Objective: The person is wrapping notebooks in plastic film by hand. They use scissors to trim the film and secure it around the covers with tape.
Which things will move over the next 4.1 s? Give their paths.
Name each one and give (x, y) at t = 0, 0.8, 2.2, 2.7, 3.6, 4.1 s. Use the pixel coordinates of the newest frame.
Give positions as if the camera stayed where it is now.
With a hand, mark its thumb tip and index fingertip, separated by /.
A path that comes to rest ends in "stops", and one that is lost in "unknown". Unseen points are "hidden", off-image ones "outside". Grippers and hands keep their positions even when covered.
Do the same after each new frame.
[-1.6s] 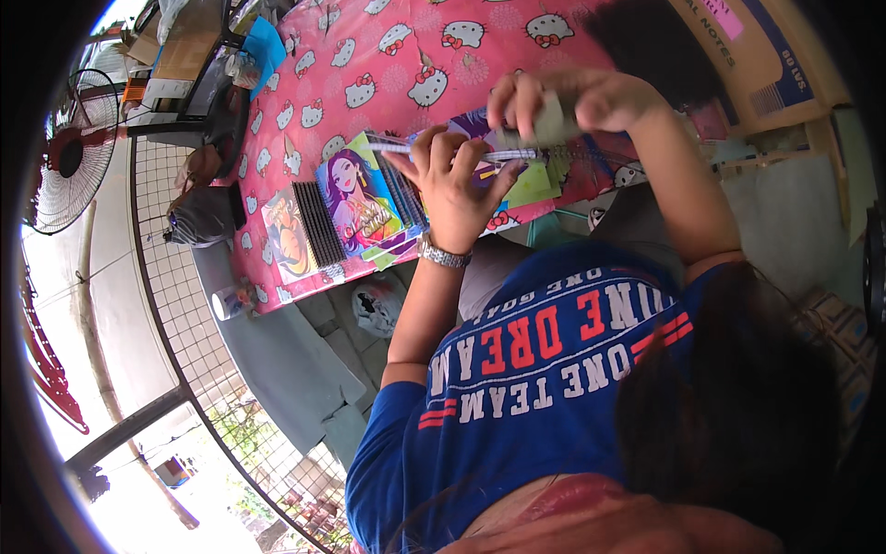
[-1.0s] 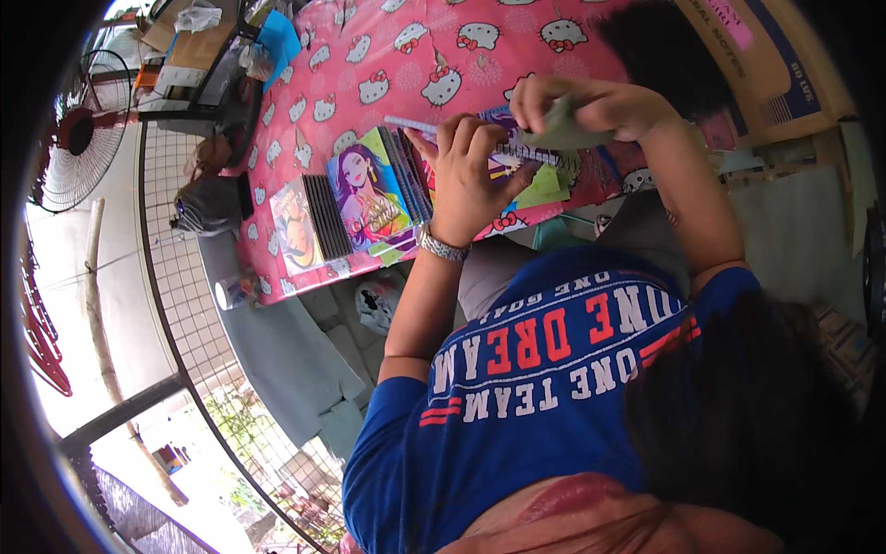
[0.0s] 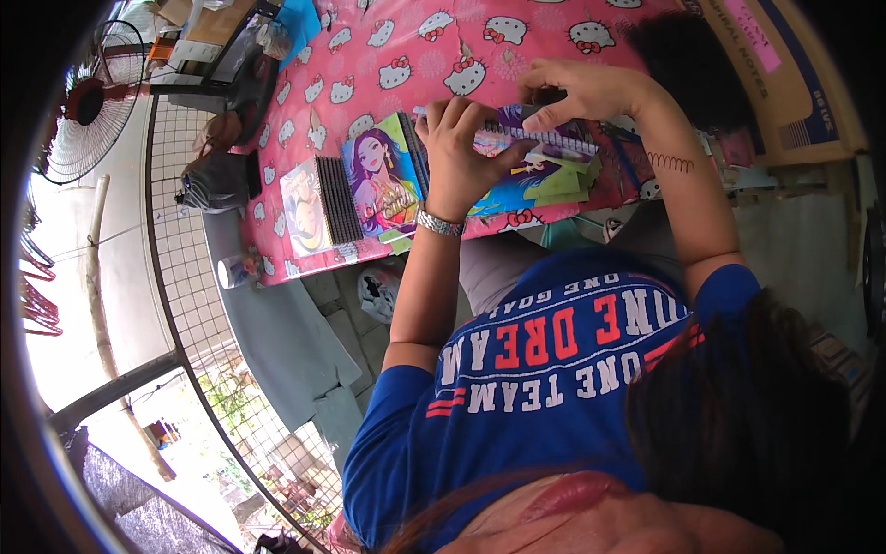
purple illustrated notebook: (509, 137) (529, 144) (516, 89) (439, 132) (388, 180) (388, 180)
purple illustrated notebook: (523, 177) (523, 177) (523, 177) (523, 177) (522, 150) (494, 137)
gray-green rubber pad: (545, 97) (516, 106) (600, 79) stops
blue-handled pliers: (623, 158) (623, 158) (486, 163) (582, 153) (632, 146) (632, 146)
black spiral coil: (588, 147) (563, 141) (502, 76) (456, 109) (431, 165) (431, 165)
left hand: (523, 149)/(495, 123) (486, 137)/(464, 118) (450, 134)/(442, 121) (374, 146)/(365, 130) (502, 107)/(502, 94) (526, 136)/(522, 119)
right hand: (545, 131)/(532, 122) (519, 110)/(499, 111) (505, 184)/(491, 135) (573, 173)/(569, 135) (667, 43)/(669, 41) (664, 36)/(667, 32)

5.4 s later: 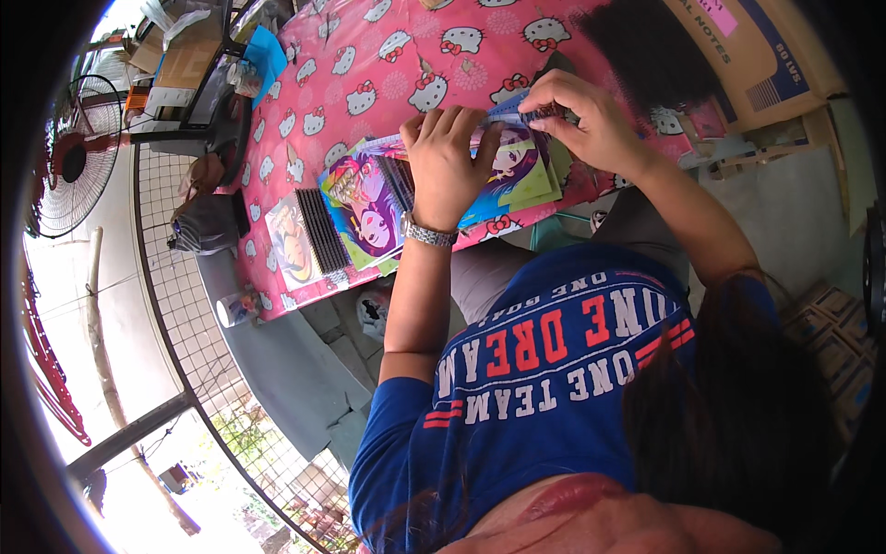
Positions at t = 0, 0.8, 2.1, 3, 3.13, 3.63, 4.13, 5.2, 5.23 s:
purple illustrated notebook: (446, 138) (451, 146) (468, 147) (488, 149) (497, 149) (504, 153) (489, 120) (469, 116) (469, 116)
gray-green rubber pad: (556, 65) (544, 84) (553, 132) (517, 117) (512, 114) (481, 114) (541, 60) (548, 83) (548, 83)
blue-handled pliers: (595, 137) (595, 137) (595, 137) (595, 137) (595, 137) (595, 137) (595, 137) (448, 191) (453, 198)
black spiral coil: (554, 114) (573, 139) (575, 161) (559, 149) (544, 152) (529, 152) (479, 99) (446, 105) (446, 105)
left hand: (494, 127)/(484, 115) (502, 146)/(482, 129) (525, 167)/(493, 145) (506, 156)/(470, 132) (503, 155)/(467, 133) (468, 157)/(441, 138) (439, 136)/(427, 127) (433, 160)/(426, 150) (432, 161)/(427, 151)
right hand: (538, 121)/(526, 112) (544, 94)/(542, 67) (534, 132)/(511, 136) (503, 113)/(492, 126) (507, 105)/(486, 125) (457, 115)/(449, 132) (533, 52)/(543, 39) (475, 193)/(462, 164) (473, 195)/(462, 169)

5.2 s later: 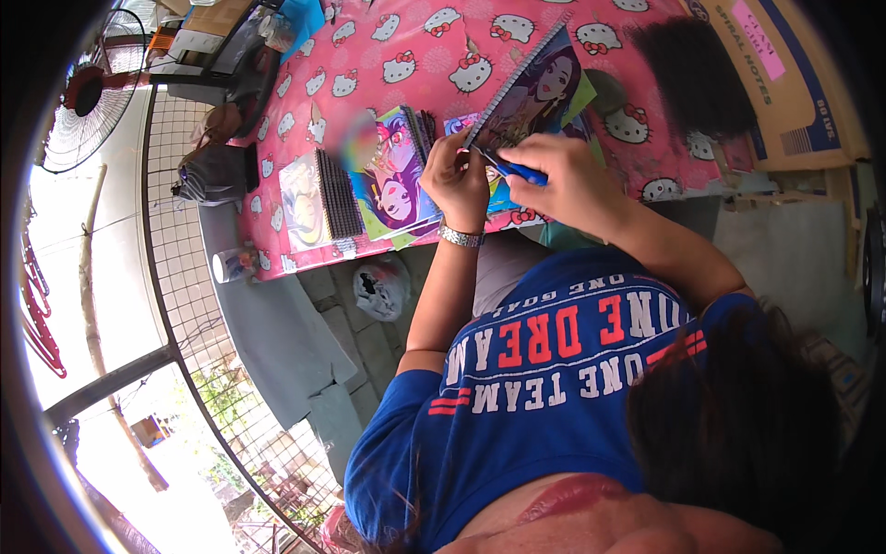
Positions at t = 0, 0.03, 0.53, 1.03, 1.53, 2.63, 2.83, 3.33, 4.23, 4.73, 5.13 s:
purple illustrated notebook: (530, 100) (531, 100) (383, 177) (389, 171) stops
purple illustrated notebook: (501, 187) (501, 187) (501, 187) (524, 152) (523, 122) (502, 144) (504, 139) stops
gray-green rubber pad: (604, 91) (604, 91) (604, 91) (604, 91) (604, 91) (604, 91) (601, 98) (611, 128) (575, 131) (540, 110) (534, 113)
blue-handled pliers: (512, 168) (515, 175) (628, 127) (645, 152) stops
black spiral coil: (514, 83) (514, 83) (342, 197) (352, 187) stops
black spiral coil: hidden hidden hidden hidden (631, 121) (612, 162) (617, 163) (620, 171) (616, 176) (599, 156) (588, 149)
left hand: (472, 139)/(468, 127) (472, 140)/(468, 128) (358, 226)/(347, 222) (521, 114)/(523, 101) (506, 122)/(516, 110) (566, 159)/(563, 139) (560, 158)/(552, 139) (551, 165)/(531, 142) (553, 170)/(525, 137) (528, 150)/(498, 126) (528, 153)/(496, 130)
right hand: (513, 179)/(505, 147) (512, 181)/(503, 153) (628, 137)/(633, 123) (658, 64)/(654, 53) (608, 116)/(593, 100) (594, 123)/(578, 99) (615, 112)/(596, 93) (604, 149)/(573, 140) (583, 149)/(550, 141) (547, 127)/(523, 116) (536, 128)/(513, 114)

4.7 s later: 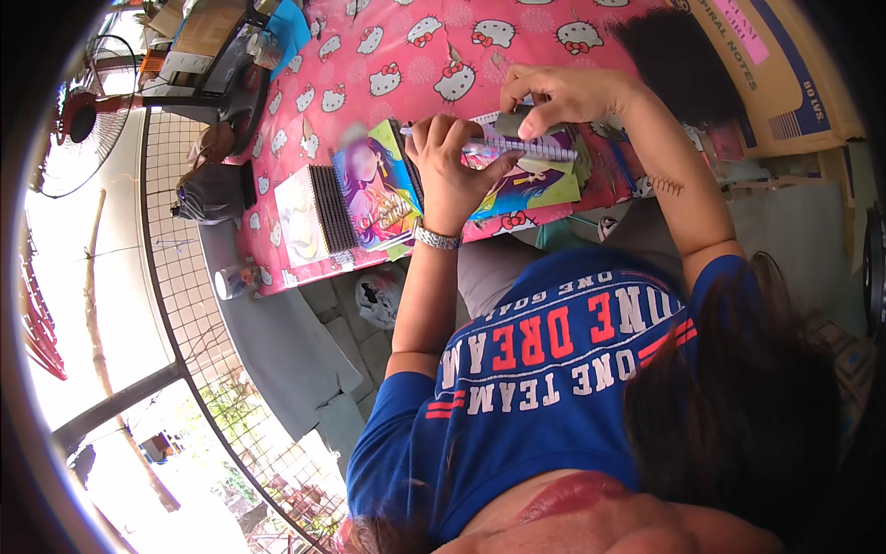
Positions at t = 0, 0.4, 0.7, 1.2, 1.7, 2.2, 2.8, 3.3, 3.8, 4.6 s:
purple illustrated notebook: (490, 145) (493, 146) (497, 149) (511, 154) (522, 147) (487, 98) (499, 95) (402, 166) (377, 183) (377, 183)
purple illustrated notebook: (523, 180) (523, 180) (523, 180) (523, 180) (523, 180) (523, 180) (523, 180) (523, 180) (523, 180) (483, 144)
gray-green rubber pad: (518, 118) (512, 121) (510, 117) (482, 117) (492, 117) (580, 70) stops
blue-handled pliers: (615, 148) (615, 148) hidden hidden hidden (615, 152) (455, 175) (561, 165) (621, 152) (621, 152)
black spiral coil: (581, 158) (571, 152) (557, 155) (547, 147) (536, 135) (473, 77) (489, 82) (403, 148) (411, 172) (411, 172)
left hand: (512, 156)/(480, 135) (512, 159)/(479, 139) (505, 158)/(469, 138) (475, 152)/(448, 136) (465, 144)/(448, 134) (428, 132)/(429, 128) (443, 151)/(437, 132) (341, 165)/(336, 147) (472, 111)/(465, 92) (486, 143)/(488, 121)
right hand: (526, 134)/(504, 123) (516, 135)/(494, 121) (509, 129)/(489, 132) (479, 129)/(461, 130) (499, 126)/(492, 113) (609, 164)/(618, 127) (486, 178)/(465, 151) (570, 177)/(556, 144) (633, 73)/(640, 64) (615, 133)/(601, 95)

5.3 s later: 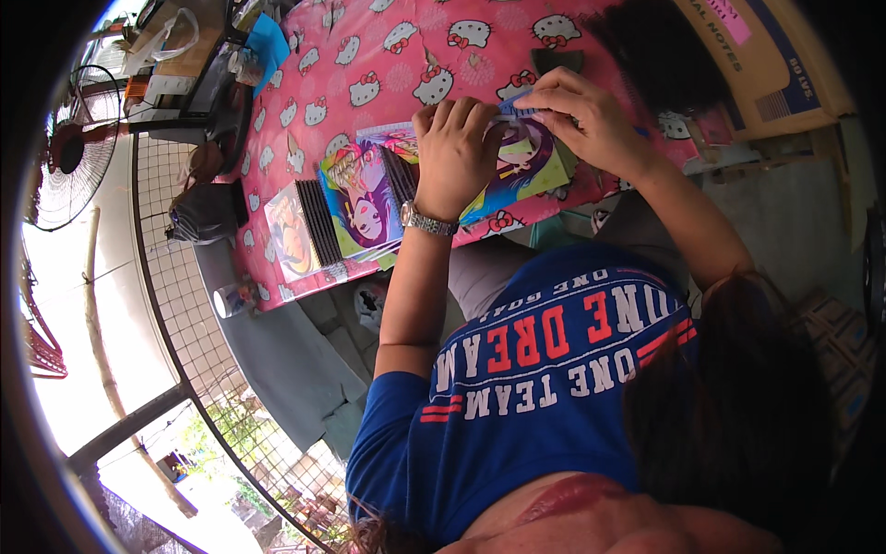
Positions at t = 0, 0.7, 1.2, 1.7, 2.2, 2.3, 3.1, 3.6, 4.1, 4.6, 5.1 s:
purple illustrated notebook: (446, 134) (442, 143) (449, 148) (463, 147) (463, 144) (466, 141) (465, 150) (472, 157) (485, 149) (482, 152) (474, 157)
gray-green rubber pad: (558, 61) (558, 61) (551, 61) (554, 129) (539, 134) (531, 130) (496, 126) (470, 126) (499, 62) (511, 68) (511, 68)
black spiral coil: (551, 114) (552, 134) (569, 153) (576, 165) (577, 172) (578, 168) (550, 156) (534, 155) (545, 131) (520, 134) (512, 143)
left hand: (499, 128)/(495, 113) (518, 143)/(516, 121) (497, 149)/(484, 126) (525, 166)/(498, 144) (517, 166)/(496, 136) (516, 165)/(495, 138) (494, 159)/(465, 139) (483, 159)/(447, 138) (456, 147)/(428, 135) (461, 146)/(434, 145) (460, 150)/(431, 149)
right hand: (544, 114)/(520, 102) (539, 135)/(528, 104) (533, 70)/(555, 42) (562, 154)/(530, 141) (550, 156)/(523, 140) (553, 150)/(522, 139) (513, 146)/(487, 134) (487, 144)/(467, 133) (482, 81)/(487, 60) (494, 134)/(501, 114) (484, 144)/(480, 123)

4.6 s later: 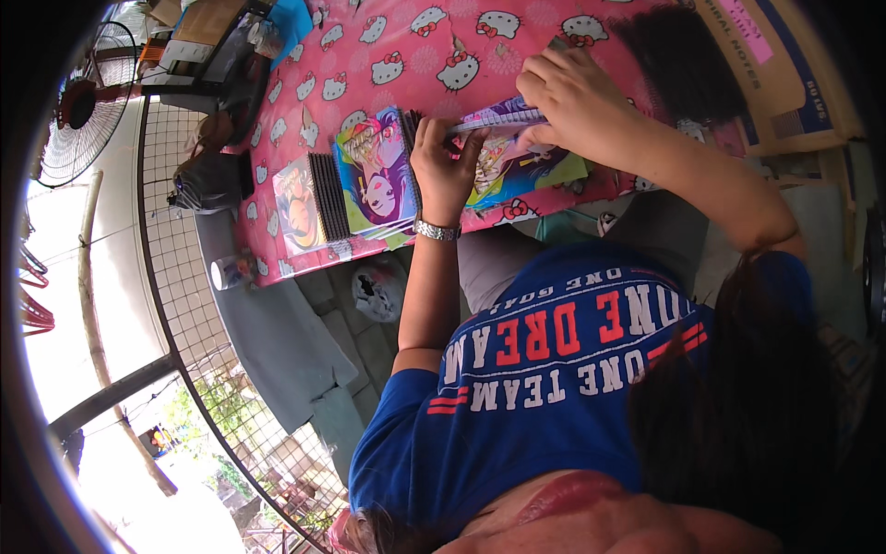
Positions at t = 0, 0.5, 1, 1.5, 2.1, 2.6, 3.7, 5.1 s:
purple illustrated notebook: (512, 133) (503, 137) (513, 142) (527, 146) (537, 150) (528, 128) (517, 91) (375, 169)
gray-green rubber pad: (558, 47) (558, 47) (558, 47) (526, 66) (504, 94) (555, 51) (588, 65) (588, 65)
blue-handled pliers: (627, 142) (627, 142) (627, 142) (627, 142) (627, 142) (627, 142) (499, 158) (621, 137)
black spiral coil: (547, 122) (538, 130) (540, 139) (579, 143) (572, 148) (534, 115) (497, 80) (340, 187)
left hand: (485, 129)/(458, 125) (484, 134)/(455, 130) (484, 143)/(458, 136) (493, 143)/(464, 130) (491, 146)/(472, 129) (469, 130)/(456, 115) (456, 136)/(452, 115) (521, 115)/(513, 98)
right hand: (521, 119)/(530, 101) (509, 129)/(508, 107) (497, 132)/(510, 126) (529, 77)/(503, 77) (524, 93)/(479, 102) (549, 70)/(550, 41) (511, 182)/(498, 134) (635, 65)/(641, 57)

